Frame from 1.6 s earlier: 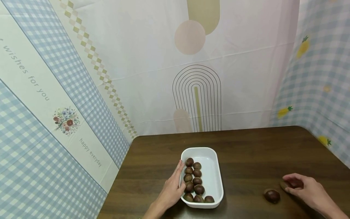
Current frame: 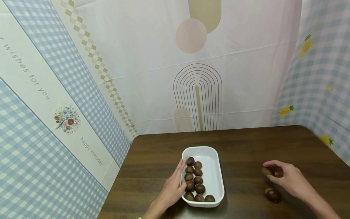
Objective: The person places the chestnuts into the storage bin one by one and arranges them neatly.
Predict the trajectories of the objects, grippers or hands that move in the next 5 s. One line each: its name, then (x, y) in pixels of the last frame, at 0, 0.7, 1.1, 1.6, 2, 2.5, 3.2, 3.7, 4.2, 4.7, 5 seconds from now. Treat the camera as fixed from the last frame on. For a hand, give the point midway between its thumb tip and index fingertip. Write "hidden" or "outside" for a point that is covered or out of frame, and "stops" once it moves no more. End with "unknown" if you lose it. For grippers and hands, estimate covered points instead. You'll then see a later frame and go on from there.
brown chestnut: (268, 172) (243, 167) (228, 168) (214, 172) (209, 177) (208, 182) (209, 188) stops
right hand: (265, 170) (241, 167) (226, 167) (213, 172) (208, 178) (206, 184) (207, 183) (206, 174) (210, 164) (222, 158) (235, 156)

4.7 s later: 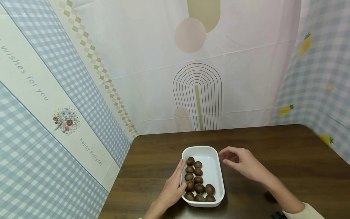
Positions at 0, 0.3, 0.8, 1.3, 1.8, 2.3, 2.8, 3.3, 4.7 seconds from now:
dark brown chestnut: (271, 196) (271, 196) (271, 196) (271, 196) (271, 196) (273, 195) (266, 189) (251, 180) (206, 175)
right hand: (222, 158) (236, 156) (259, 165) (270, 181) (271, 189) (271, 192) (265, 186) (249, 176) (206, 172)

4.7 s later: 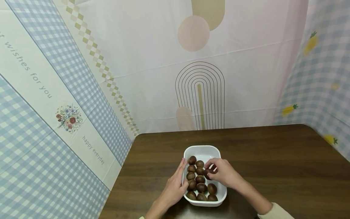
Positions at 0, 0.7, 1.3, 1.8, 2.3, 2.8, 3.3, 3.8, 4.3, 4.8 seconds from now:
right hand: (208, 171) (209, 176) (208, 177) (209, 173) (208, 174) (212, 177) (211, 178) (210, 178) (214, 176) unknown

